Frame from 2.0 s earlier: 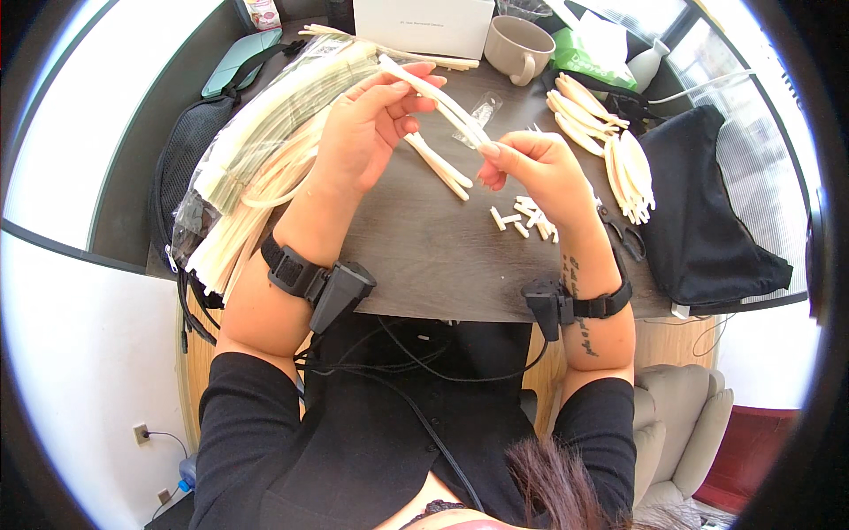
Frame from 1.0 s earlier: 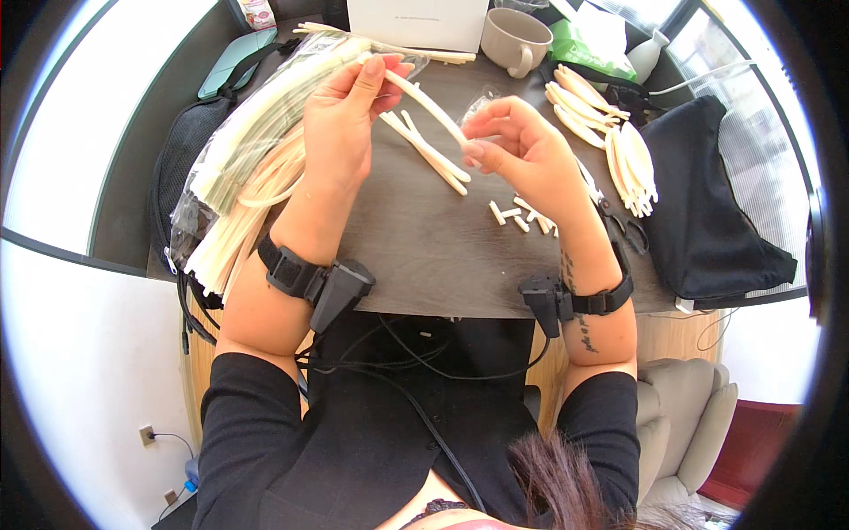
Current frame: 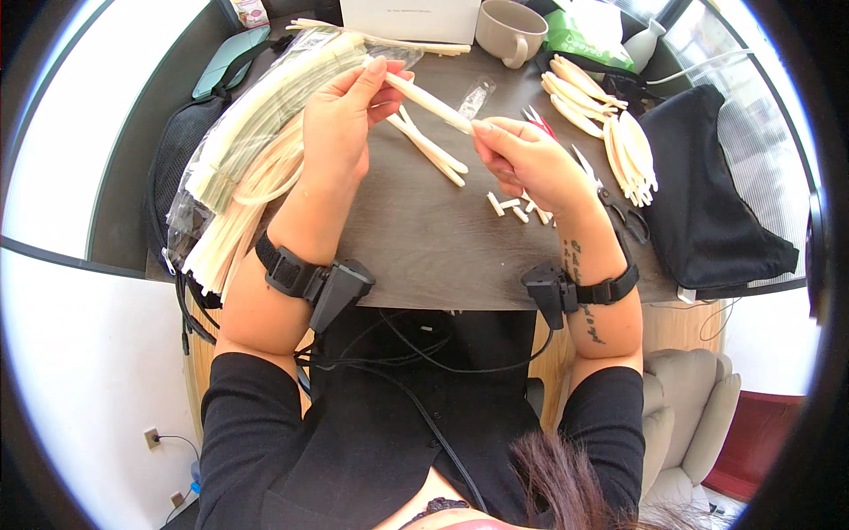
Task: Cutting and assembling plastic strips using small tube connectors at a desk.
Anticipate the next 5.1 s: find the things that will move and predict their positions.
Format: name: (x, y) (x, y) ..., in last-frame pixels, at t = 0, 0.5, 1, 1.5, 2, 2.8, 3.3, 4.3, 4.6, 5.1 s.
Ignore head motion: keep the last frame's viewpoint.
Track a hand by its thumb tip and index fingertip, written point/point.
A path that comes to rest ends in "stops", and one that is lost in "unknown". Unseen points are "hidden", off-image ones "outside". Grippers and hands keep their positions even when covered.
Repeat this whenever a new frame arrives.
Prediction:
cream pipe cleaner strip: (424, 99) (421, 96) (408, 138) stops
cream pipe cleaner strip: hidden hidden hidden (368, 41) (376, 39) (372, 13) (350, 73) (406, 50) (415, 69) (418, 81)
left hand: (376, 63)/(395, 65) (367, 59)/(384, 58) (392, 76)/(388, 70) (357, 61)/(345, 49) (351, 58)/(346, 48) (351, 56)/(353, 49) (342, 52)/(370, 51) (410, 69)/(440, 75) (405, 64)/(433, 65) (388, 58)/(414, 53)
right hand: (477, 124)/(494, 160) (479, 121)/(493, 152) (511, 46)/(501, 72) (462, 47)/(452, 52) (458, 60)/(452, 62) (441, 24)/(450, 23) (485, 80)/(477, 74) (467, 114)/(465, 147) (470, 110)/(478, 145) (465, 124)/(483, 156)

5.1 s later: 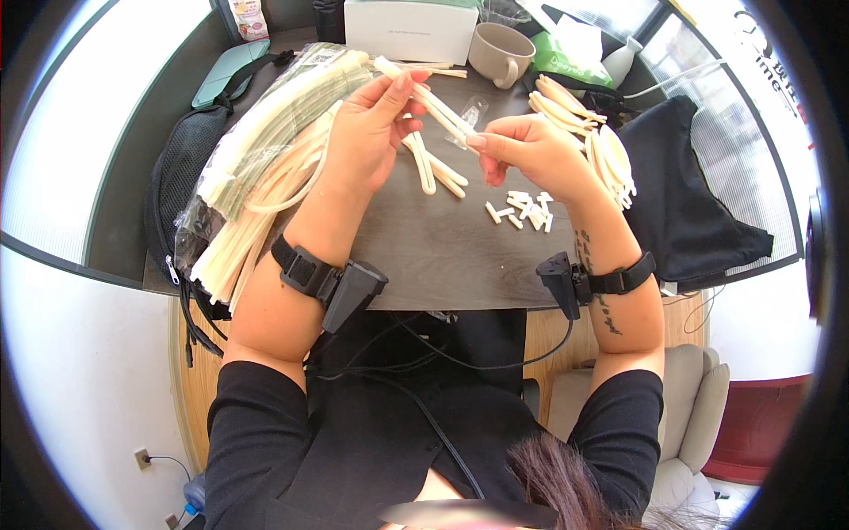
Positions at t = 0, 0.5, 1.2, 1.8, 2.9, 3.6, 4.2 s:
cream pipe cleaner strip: (431, 101) (430, 100) (434, 111) (417, 110) (430, 139) stops
cream pipe cleaner strip: (421, 68) (421, 68) (421, 68) (421, 68) (376, 63) (387, 20) (422, 133)
left hand: (403, 78)/(423, 74) (389, 73)/(406, 72) unknown
right hand: (471, 140)/(485, 168) (483, 110)/(476, 139) (470, 139)/(462, 167) (471, 104)/(473, 128) (435, 75)/(430, 72) (461, 47)/(461, 38) (476, 124)/(451, 90)

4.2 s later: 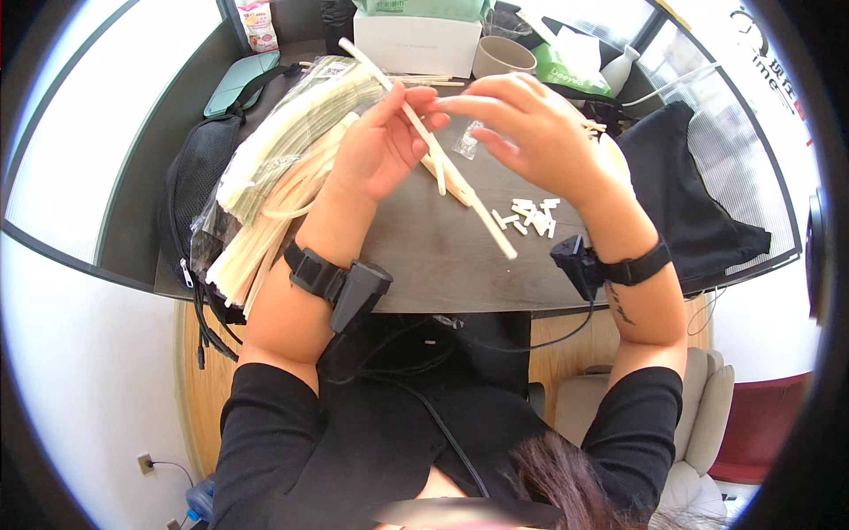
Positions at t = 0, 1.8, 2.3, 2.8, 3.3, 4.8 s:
cream pipe cleaner strip: (432, 143) (432, 98) (426, 108) (427, 109) (425, 110) (415, 108)
left hand: (389, 83)/(423, 93) (397, 84)/(422, 77) (387, 81)/(403, 76) (380, 78)/(396, 74) (381, 78)/(402, 77) (355, 75)/(370, 75)
right hand: (481, 134)/(458, 103) (483, 129)/(484, 149) (473, 141)/(476, 162) (477, 145)/(479, 166) (468, 139)/(474, 165) (468, 126)/(465, 138)

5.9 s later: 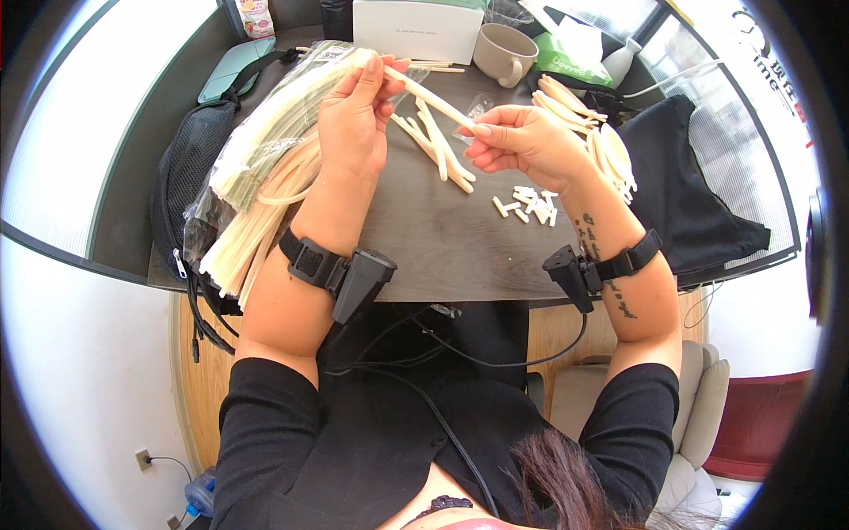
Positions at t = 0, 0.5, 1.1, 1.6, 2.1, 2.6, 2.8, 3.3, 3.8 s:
cream pipe cleaner strip: (428, 97) (423, 61) (432, 61) (459, 70) (454, 133) (450, 124) (447, 113) (445, 130) (421, 120)
left hand: (372, 60)/(387, 60) (449, 96)/(460, 91) (451, 104)/(455, 113) (437, 88)/(443, 75) (435, 85)/(442, 85) (430, 82)/(438, 84) (418, 78)/(425, 79) (420, 82)/(429, 86) (391, 62)/(409, 66)
right hand: (475, 124)/(466, 134) (485, 114)/(477, 117) (527, 105)/(519, 87) (472, 97)/(472, 86) (450, 113)/(448, 116) (453, 109)/(452, 115) (453, 110)/(452, 115) (460, 109)/(459, 114) (458, 146)/(436, 137)

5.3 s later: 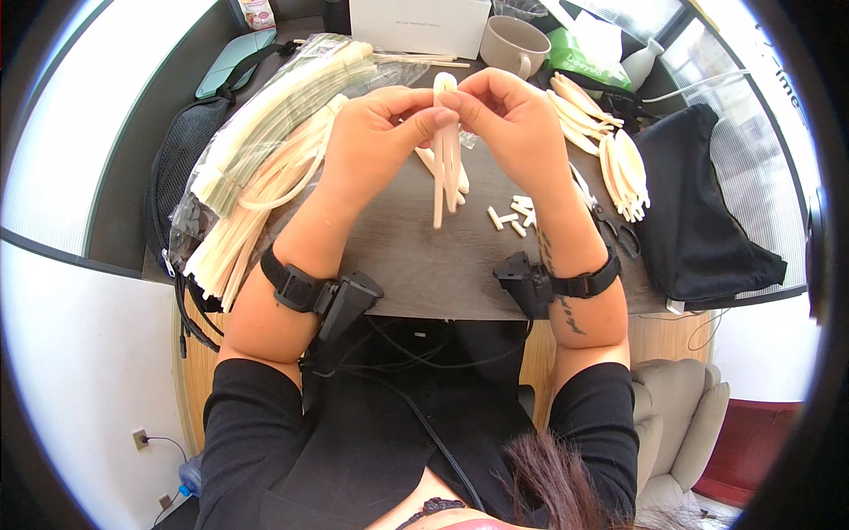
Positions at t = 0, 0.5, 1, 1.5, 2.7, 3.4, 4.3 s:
cream pipe cleaner strip: hidden hidden hidden (449, 143) (444, 135) (445, 143) (409, 104)
cream pipe cleaner strip: (448, 146) (457, 144) (448, 141) (408, 113) (430, 138) (435, 148) (396, 111)
cream pipe cleaner strip: (440, 148) (437, 144) (423, 139) (387, 121) (419, 140) (418, 145) (376, 116)
left hand: (444, 110)/(446, 102) (444, 115)/(444, 107) (439, 106)/(443, 104) (379, 61)/(393, 64) (425, 93)/(431, 88) (430, 99)/(433, 97) (361, 57)/(371, 56)
right hand: (449, 97)/(454, 101) (451, 93)/(459, 96) (459, 92)/(452, 91) (473, 164)/(459, 159) (438, 103)/(448, 81) (453, 97)/(453, 77) (456, 121)/(447, 105)

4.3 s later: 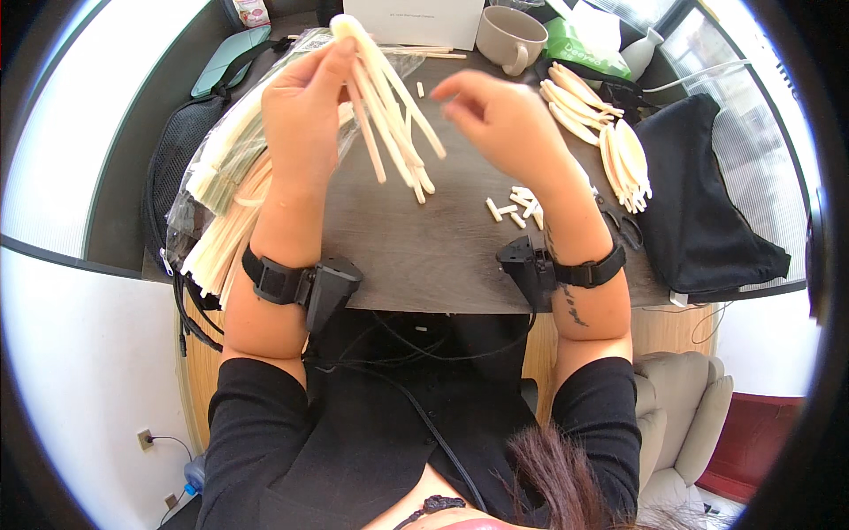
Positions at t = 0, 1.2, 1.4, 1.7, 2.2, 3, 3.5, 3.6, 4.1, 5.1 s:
cream pipe cleaner strip: (398, 95) (390, 87) (386, 86) (417, 100) (424, 131) (427, 134) (436, 137) (442, 139) (439, 133) (382, 84)
cream pipe cleaner strip: (385, 102) (374, 92) (370, 92) (405, 111) (422, 134) (423, 137) (432, 138) (437, 141) (437, 136) (378, 86)
cream pipe cleaner strip: (367, 109) (360, 103) (357, 103) (393, 114) (411, 134) (413, 137) (426, 141) (432, 143) (434, 137) (374, 89)
cream pipe cleaner strip: (414, 162) (450, 177) (464, 156) (454, 135) (426, 132) (442, 123) (443, 131) (453, 138) (446, 131) (381, 82)
left hand: (351, 50)/(361, 49) (330, 45)/(342, 39) (329, 44)/(340, 39) (388, 68)/(387, 62) (417, 87)/(417, 80) (411, 84)/(417, 77) (416, 90)/(420, 81) (413, 87)/(425, 83) (417, 82)/(434, 87) (339, 46)/(364, 40)
right hand: (450, 112)/(441, 96) (440, 173)/(444, 161) (449, 149)/(454, 137) (450, 107)/(437, 77) (433, 94)/(452, 68) (431, 93)/(432, 68) (445, 99)/(435, 73) (445, 95)/(438, 69) (445, 92)/(437, 82) (441, 118)/(441, 106)

